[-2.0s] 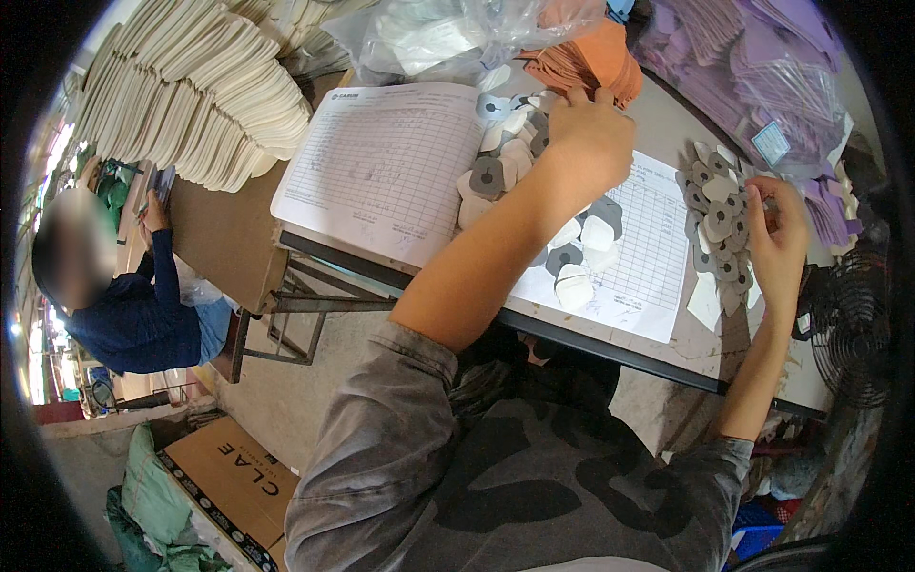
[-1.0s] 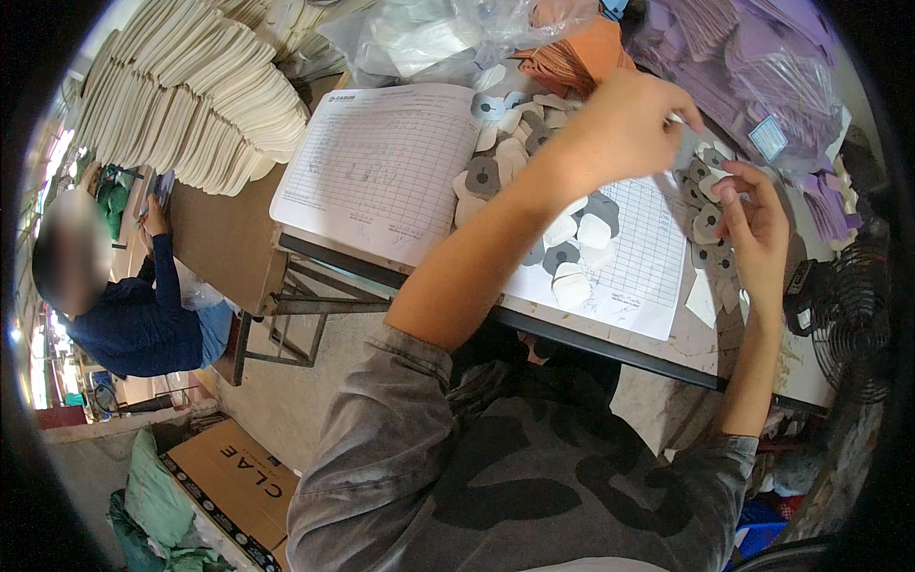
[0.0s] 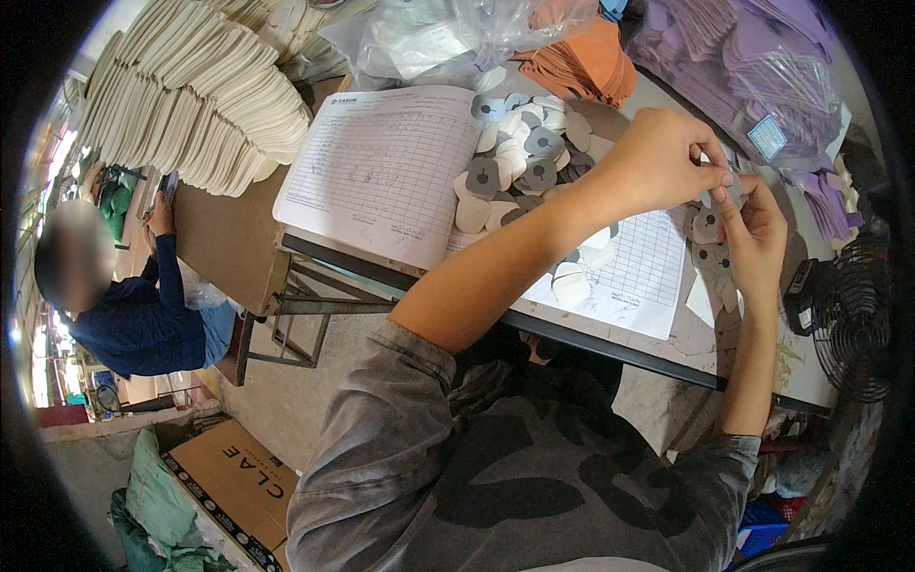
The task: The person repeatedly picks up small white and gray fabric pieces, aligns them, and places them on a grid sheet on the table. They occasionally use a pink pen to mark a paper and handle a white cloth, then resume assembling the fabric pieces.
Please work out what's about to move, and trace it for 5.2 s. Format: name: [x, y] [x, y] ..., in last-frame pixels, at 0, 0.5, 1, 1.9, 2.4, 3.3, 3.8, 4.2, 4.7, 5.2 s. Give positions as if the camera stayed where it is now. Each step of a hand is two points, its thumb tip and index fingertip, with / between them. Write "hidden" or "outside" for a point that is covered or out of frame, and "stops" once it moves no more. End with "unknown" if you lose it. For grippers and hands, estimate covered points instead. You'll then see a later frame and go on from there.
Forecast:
small stack of white and gray fabric pieces: [726, 184] [715, 179] [712, 171] [712, 170] [708, 157] [578, 140] [615, 112] [671, 161] [678, 143] [655, 109]
small white and gray fabric piece: hidden hidden hidden hidden hidden [749, 174] [707, 179] [709, 181] [700, 182] hidden
left hand: [720, 178]/[717, 168] [711, 165]/[712, 152] [709, 157]/[709, 145] [709, 161]/[709, 148] [704, 157]/[708, 137] [572, 153]/[582, 125] [614, 128]/[613, 110] [684, 186]/[683, 171] [692, 169]/[693, 157] [668, 124]/[673, 117]
right hand: [719, 189]/[717, 189] [756, 177]/[749, 190] [755, 179]/[752, 186] [747, 180]/[751, 171] [740, 179]/[740, 169] [746, 184]/[747, 171] [719, 189]/[723, 173] [702, 191]/[707, 178] [718, 190]/[722, 181] [751, 191]/[760, 175]

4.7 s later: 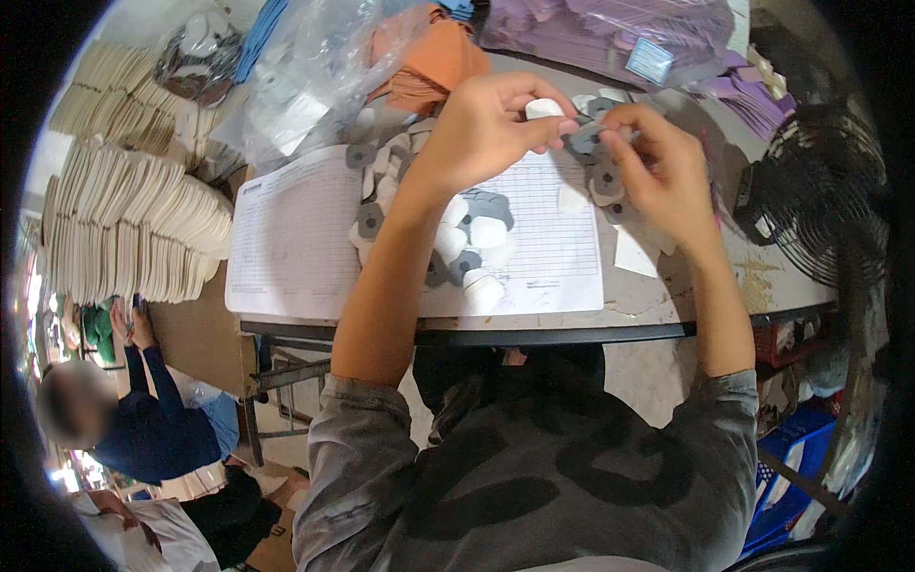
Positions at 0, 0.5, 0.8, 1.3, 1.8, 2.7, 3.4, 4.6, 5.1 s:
pink striped pen: [717, 210] [717, 210] [717, 210] [717, 210] [717, 210] [717, 210] hidden [741, 279] [660, 390]
small stack of white and gray fabric pieces: [545, 112] [514, 88] [510, 84] [566, 129] [540, 130] [495, 134] hidden hidden hidden
left hand: [567, 131]/[567, 117] [529, 97]/[536, 87] [520, 94]/[530, 83] [559, 151]/[569, 108] [495, 183]/[499, 156] [493, 147]/[488, 127] [480, 58]/[480, 48] [636, 331]/[646, 293] [585, 397]/[571, 409]
right hand: [607, 139]/[608, 128] [649, 124]/[654, 103] [592, 204]/[579, 189] [602, 160]/[600, 138] [599, 148]/[601, 137] [572, 167]/[567, 156] [661, 141]/[668, 115] [706, 312]/[716, 296] [623, 376]/[645, 380]

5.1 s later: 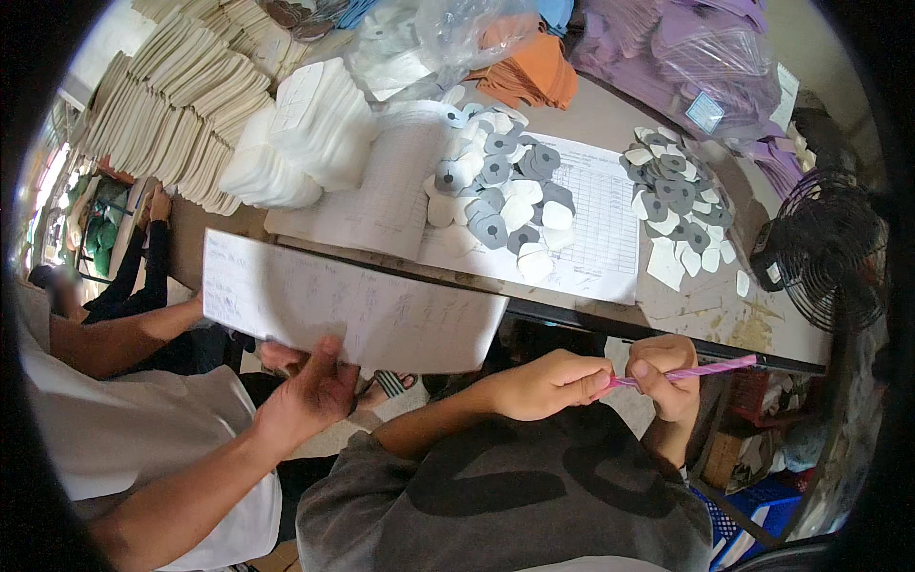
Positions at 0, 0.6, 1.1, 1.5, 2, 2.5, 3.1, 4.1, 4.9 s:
pink striped pen: [679, 373] [552, 364] [694, 334] [625, 357] [585, 347] [594, 327] [705, 330] [703, 327] [703, 343]
long handwritten paper slip: [350, 307] [363, 301] [540, 301] [567, 291] [563, 286] [567, 281] [447, 314] [118, 393] hidden
tied bundle of white fabric pieces: [300, 136] [300, 136] [300, 136] [300, 136] [300, 136] [300, 136] [300, 136] [300, 136] [318, 116]
left hand: [604, 383]/[585, 396] [494, 327]/[505, 331] [470, 311]/[487, 301] [499, 297]/[511, 300] [470, 295]/[500, 300] [472, 297]/[506, 292] [301, 302]/[324, 266] [189, 348]/[214, 336] [307, 122]/[257, 145]
right hand: [642, 367]/[656, 380] [505, 340]/[513, 319] [654, 305]/[664, 299] [598, 305]/[576, 301] [552, 298]/[528, 307] [574, 277]/[543, 293] [725, 297]/[685, 296] [722, 285]/[673, 291] [704, 287]/[647, 283]

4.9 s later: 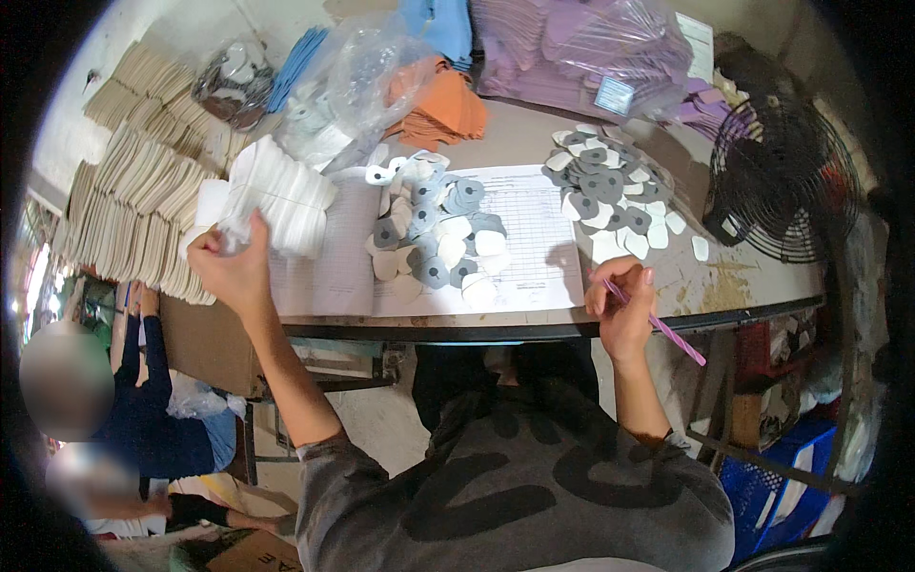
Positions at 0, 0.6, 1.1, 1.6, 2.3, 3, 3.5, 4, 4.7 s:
pink striped pen: [655, 322] [749, 345] [723, 297] [712, 288] [725, 285] [588, 365] [652, 360] [640, 351] [287, 242]
tied bundle of white fabric pieces: [265, 203] [503, 221] [492, 235] [489, 236] [497, 234] [504, 229] [480, 226] [497, 221] [467, 215]
left hand: [257, 210]/[219, 239] [497, 293]/[465, 281] [514, 310]/[481, 309] [515, 316]/[480, 306] [506, 310]/[482, 304] [499, 314]/[474, 291] [475, 310]/[464, 282] [452, 284]/[439, 257] [439, 248]/[379, 243]
right hand: [652, 266]/[596, 279] [737, 280]/[695, 279] [625, 226]/[626, 260] [609, 221]/[617, 251] [611, 219]/[623, 246] [510, 365]/[523, 345] [509, 359]/[537, 335] [483, 342]/[510, 308] [563, 313]/[655, 220]

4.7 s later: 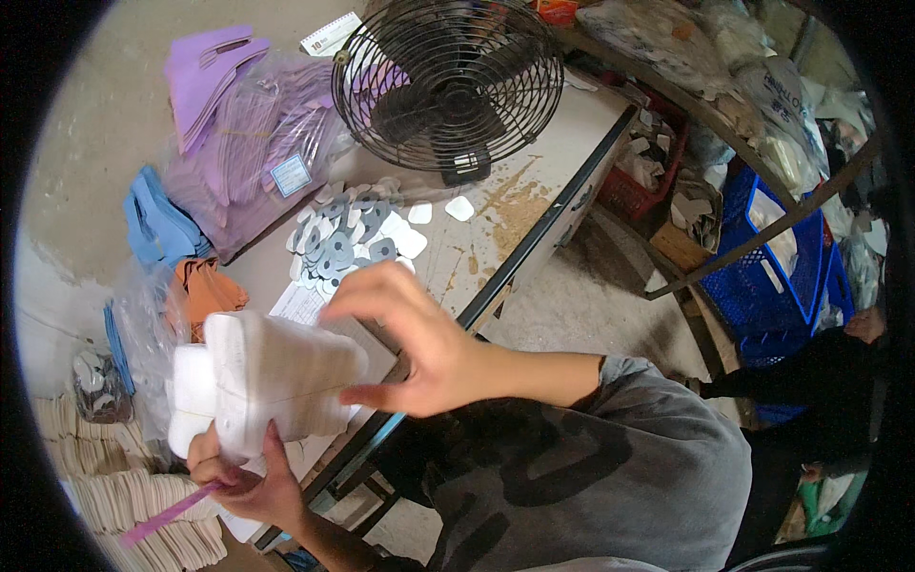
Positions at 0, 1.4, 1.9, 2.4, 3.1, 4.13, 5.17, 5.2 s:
pink striped pen: [172, 512] [648, 166] [518, 269] [318, 312] [423, 276] stops
tied bundle of white fabric pieces: [265, 383] [577, 85] [571, 118] [571, 118] [571, 118] hidden hidden hidden
small stack of gray and white fabric pieces: hidden hidden hidden hidden [226, 345] [272, 357] [283, 354] [282, 354]
left hand: [266, 423]/[231, 455] [581, 192]/[589, 167] [477, 315]/[461, 309] [225, 340]/[223, 338] [233, 338]/[226, 330] [277, 361]/[264, 345] [280, 345]/[279, 331] [278, 343]/[277, 329]
right hand: [347, 411]/[321, 297] [590, 125]/[608, 86] [552, 279]/[530, 247] [363, 307]/[351, 299] [337, 322]/[316, 304] [299, 244]/[287, 230] [298, 242]/[296, 228] [298, 237]/[296, 222]

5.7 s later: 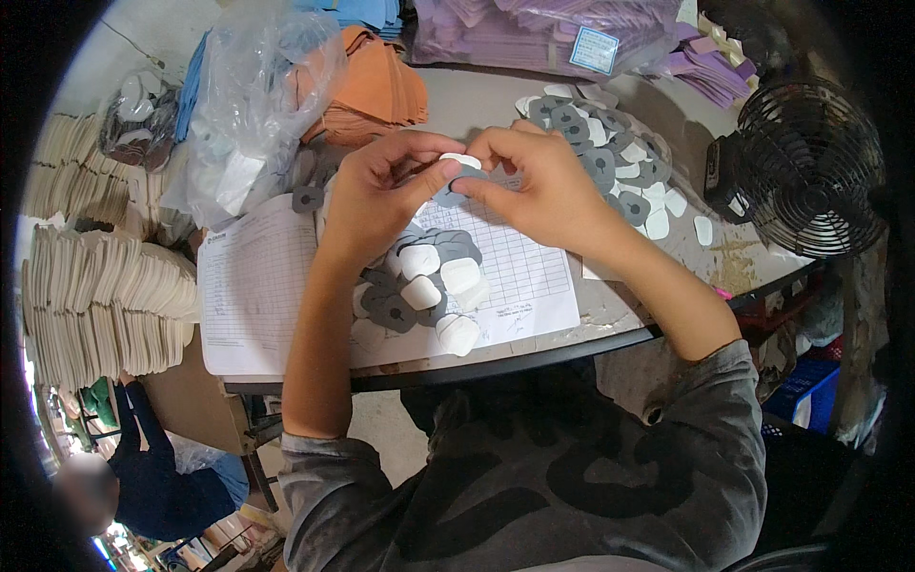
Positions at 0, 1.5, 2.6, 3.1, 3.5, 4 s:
small stack of gray and white fabric pieces: [459, 169] [429, 232] [422, 178] [423, 191] [394, 178] [404, 174]
left hand: [448, 165]/[451, 151] [454, 256]/[453, 228] [445, 184]/[447, 161] [443, 191]/[435, 173] [397, 170]/[398, 161] [410, 177]/[410, 160]
right hand: [461, 193]/[474, 169] [493, 215]/[486, 202] [502, 163]/[513, 147] [482, 180]/[483, 165] [554, 118]/[564, 93] [470, 267]/[439, 200]

